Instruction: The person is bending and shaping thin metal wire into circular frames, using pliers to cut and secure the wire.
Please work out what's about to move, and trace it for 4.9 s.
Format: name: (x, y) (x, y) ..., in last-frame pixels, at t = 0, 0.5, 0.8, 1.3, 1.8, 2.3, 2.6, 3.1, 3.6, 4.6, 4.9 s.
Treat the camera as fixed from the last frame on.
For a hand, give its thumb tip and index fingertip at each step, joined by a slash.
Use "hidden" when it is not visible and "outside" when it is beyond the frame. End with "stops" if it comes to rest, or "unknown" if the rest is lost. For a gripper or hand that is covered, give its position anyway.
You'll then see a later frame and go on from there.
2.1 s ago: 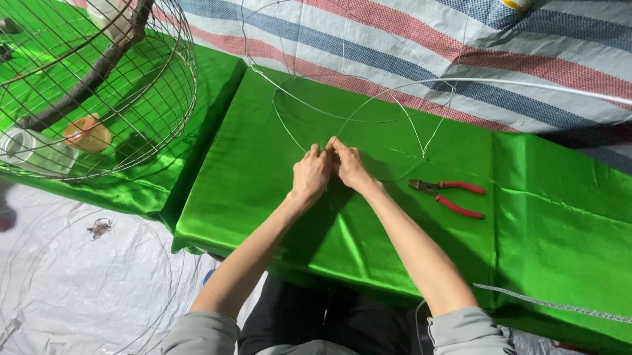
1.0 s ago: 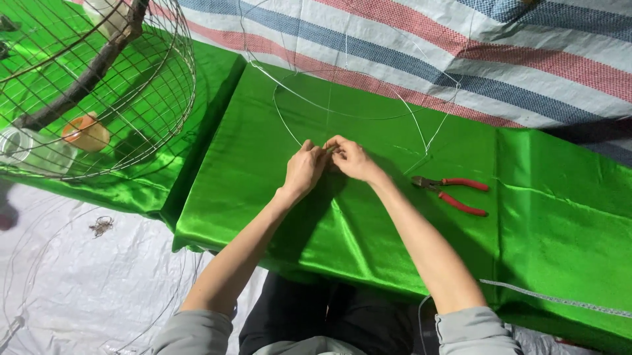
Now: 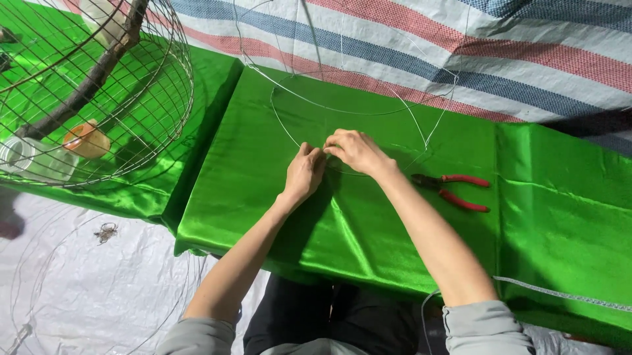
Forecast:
long thin wire strand: (320, 69) (330, 76) (334, 73) (315, 67) (326, 70) (330, 70) (333, 68) (331, 68) (340, 70) (357, 63) (339, 57)
left hand: (324, 163)/(323, 161) (322, 165)/(325, 158) (323, 164)/(324, 158) (323, 162)/(326, 158) (321, 163)/(324, 159) (318, 163)/(321, 161) (317, 165)/(320, 162) (318, 164)/(322, 161) (316, 164)/(321, 160) (328, 125)/(324, 131) (324, 123)/(320, 131)
right hand: (330, 147)/(327, 149) (329, 145)/(326, 145) (330, 144)/(327, 145) (323, 138)/(324, 149) (324, 135)/(318, 145) (321, 135)/(320, 150) (320, 135)/(319, 151) (320, 133)/(316, 149) (325, 128)/(320, 145) (319, 146)/(315, 159) (314, 160)/(318, 152)

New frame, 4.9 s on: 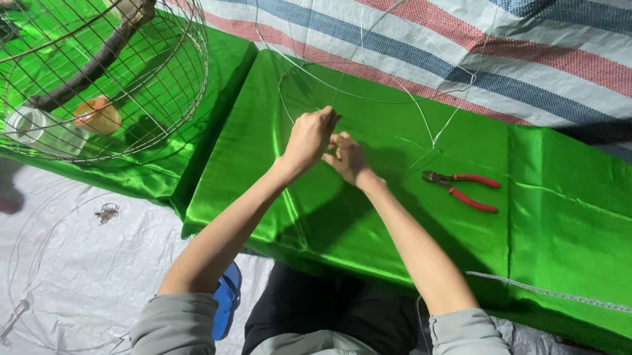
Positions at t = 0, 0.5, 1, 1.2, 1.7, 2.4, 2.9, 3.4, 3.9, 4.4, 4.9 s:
red-handled pliers: (458, 187) (458, 187) (458, 187) (458, 187) (458, 187) (458, 187) (458, 180) (461, 181) (457, 186) (367, 159) (359, 153)
long thin wire strand: (355, 49) (341, 53) (367, 54) (364, 56) (326, 66) (315, 59) (309, 66) (314, 66) (322, 61) (337, 64) (347, 59)
left hand: (336, 116)/(332, 125) (340, 106)/(333, 118) (340, 109)/(336, 120) (337, 118)/(333, 129) (326, 133)/(319, 140) (323, 143)/(319, 142) (313, 142)/(310, 141) (316, 139)/(311, 139) (318, 138)/(314, 138) (317, 139)/(315, 138) (322, 141)/(317, 140)
right hand: (323, 154)/(327, 146) (323, 156)/(327, 158) (325, 154)/(328, 165) (326, 154)/(328, 163) (337, 161)/(337, 163) (329, 162)/(325, 144) (453, 185)/(460, 169) (469, 195)/(466, 169) (468, 198)/(463, 184) (370, 167)/(374, 151) (365, 164)/(367, 144)

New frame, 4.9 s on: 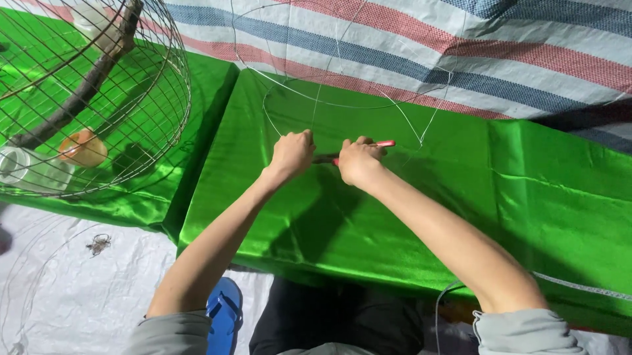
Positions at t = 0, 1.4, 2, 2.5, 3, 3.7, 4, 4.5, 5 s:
long thin wire strand: (327, 67) (309, 70) (309, 71) (303, 70) (300, 70) (298, 69) (306, 70) (278, 72) (301, 73)
right hand: (354, 166)/(354, 147) (347, 154)/(351, 149) (346, 152)/(352, 149) (346, 153)/(355, 151) (345, 154)/(354, 149) stops

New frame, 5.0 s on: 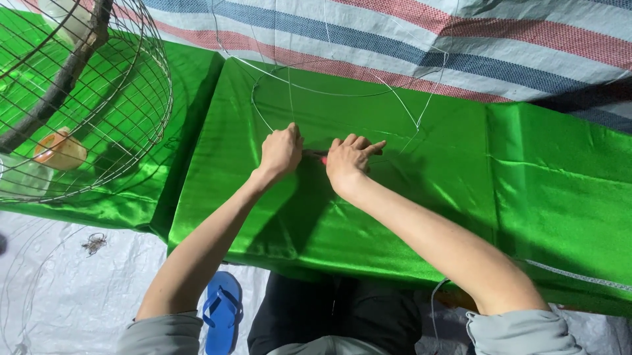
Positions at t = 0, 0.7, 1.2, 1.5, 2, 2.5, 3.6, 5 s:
long thin wire strand: (288, 63) (285, 64) (288, 64) (283, 63) (280, 64) (275, 64) stops

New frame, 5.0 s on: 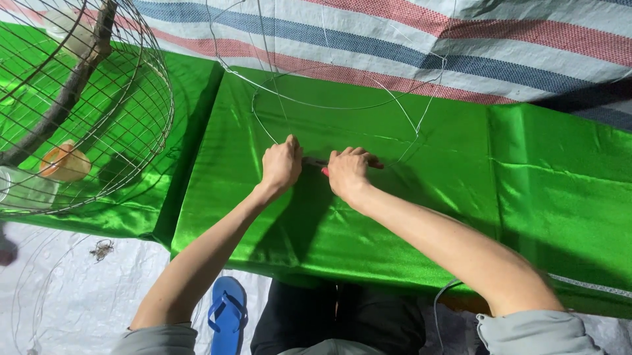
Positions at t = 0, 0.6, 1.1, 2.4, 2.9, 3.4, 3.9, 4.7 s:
long thin wire strand: (271, 69) (258, 70) (254, 70) (250, 78) (265, 72) (247, 76) (250, 76) (256, 76)

